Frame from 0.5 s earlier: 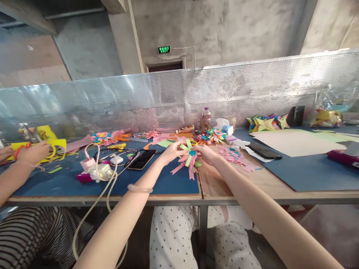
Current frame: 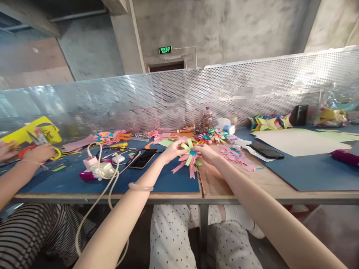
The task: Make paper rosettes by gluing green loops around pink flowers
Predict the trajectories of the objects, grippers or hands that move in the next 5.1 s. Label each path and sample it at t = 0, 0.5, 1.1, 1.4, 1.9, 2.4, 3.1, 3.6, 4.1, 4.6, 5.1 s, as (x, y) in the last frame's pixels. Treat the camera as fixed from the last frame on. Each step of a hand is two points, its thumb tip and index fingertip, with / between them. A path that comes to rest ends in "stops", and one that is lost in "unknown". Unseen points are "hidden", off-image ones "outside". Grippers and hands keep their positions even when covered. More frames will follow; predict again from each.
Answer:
pink paper flower with blue center and green loops: (192, 152) (192, 153) (192, 152) (192, 152) (191, 151) (191, 152) (193, 149) (193, 145) (184, 143) (186, 146) (190, 143)
left hand: (191, 151)/(191, 147) (190, 152)/(191, 147) (190, 151)/(191, 145) (190, 151)/(191, 144) (188, 151)/(190, 144) (188, 150)/(190, 142) (187, 145)/(189, 140) (179, 135)/(184, 141) (182, 141)/(182, 140) (184, 143)/(185, 138) unknown
right hand: (191, 150)/(188, 150) (191, 150)/(188, 150) (193, 147)/(190, 149) (193, 149)/(192, 150) (194, 145)/(190, 148) (191, 149)/(190, 150) (192, 146)/(191, 147) (194, 142)/(195, 143) (184, 150)/(182, 148) (188, 142)/(194, 134) (191, 141)/(194, 138)

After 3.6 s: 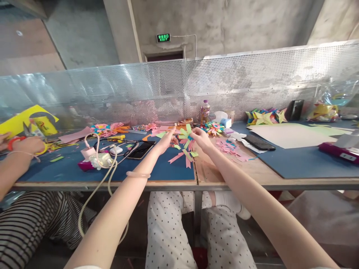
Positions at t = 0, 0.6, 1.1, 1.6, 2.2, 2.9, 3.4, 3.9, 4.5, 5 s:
pink paper flower with blue center and green loops: (189, 137) (180, 135) (183, 138) (186, 136) (186, 135) (185, 136) (187, 131) (190, 129) stops
left hand: (176, 127)/(181, 134) (178, 133)/(179, 132) (180, 135)/(181, 130) unknown
right hand: (190, 134)/(191, 135) (180, 142)/(178, 140) (184, 134)/(190, 126) (187, 133)/(190, 130) (188, 134)/(190, 131) (187, 135)/(190, 132) (191, 131)/(194, 131) (194, 129)/(197, 127) stops

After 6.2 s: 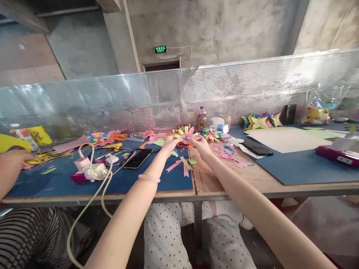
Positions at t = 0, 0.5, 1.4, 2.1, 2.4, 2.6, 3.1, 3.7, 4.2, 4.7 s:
left hand: (185, 138)/(186, 140) (179, 146)/(178, 144) (179, 143)/(179, 141) (181, 141)/(181, 139) (182, 141)/(183, 139) (183, 141)/(183, 139) (182, 141)/(182, 139) (182, 141)/(182, 139) (185, 142)/(184, 140) (186, 143)/(181, 137)
right hand: (188, 138)/(191, 139) (192, 137)/(193, 141) (193, 138)/(196, 139) (192, 137)/(194, 139) (192, 136)/(194, 139) (192, 135)/(195, 139) (193, 136)/(198, 133) (195, 134)/(198, 136) (194, 134)/(197, 136) (194, 134)/(199, 138)

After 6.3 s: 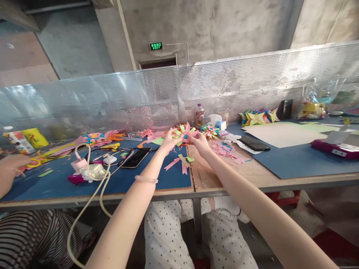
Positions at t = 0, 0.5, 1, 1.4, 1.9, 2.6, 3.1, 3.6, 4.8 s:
pink paper flower with blue center and green loops: (185, 136) (185, 136) (184, 136) (184, 137) (184, 136) (180, 136) (179, 140) stops
green paper loop: (190, 159) (190, 159) (190, 159) (190, 159) (190, 159) (190, 159) (193, 158) (189, 144) (189, 143)
left hand: (184, 137)/(178, 130) (183, 139)/(178, 131) (183, 139)/(178, 132) (183, 140)/(179, 132) (183, 139)/(179, 133) (181, 141)/(178, 136) (180, 143)/(178, 142) (180, 142)/(179, 141) (182, 143)/(182, 140)
right hand: (187, 135)/(192, 136) (193, 130)/(192, 134) (188, 134)/(191, 137) (188, 134)/(191, 138) (187, 134)/(186, 138) (186, 143)/(192, 147) (188, 156)/(195, 155) (188, 148)/(190, 146) (187, 148)/(187, 144)

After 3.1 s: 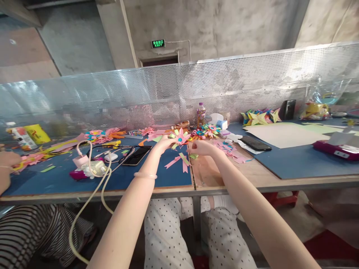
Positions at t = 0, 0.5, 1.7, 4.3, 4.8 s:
green paper loop: (194, 156) (190, 143) (190, 142) (190, 143) hidden
right hand: (189, 155)/(196, 154) (189, 146)/(190, 144) (188, 147)/(188, 142) (188, 148)/(188, 142) (185, 151)/(189, 148)

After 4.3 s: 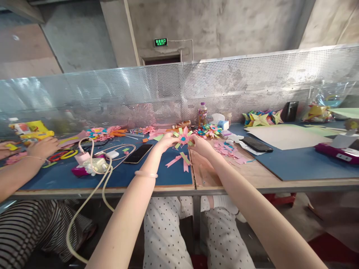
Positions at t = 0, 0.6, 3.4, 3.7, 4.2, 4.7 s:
right hand: (188, 147)/(189, 142) (186, 150)/(189, 147) (188, 138)/(189, 138) (185, 144)/(182, 142) (186, 137)/(192, 129) (187, 136)/(191, 131)

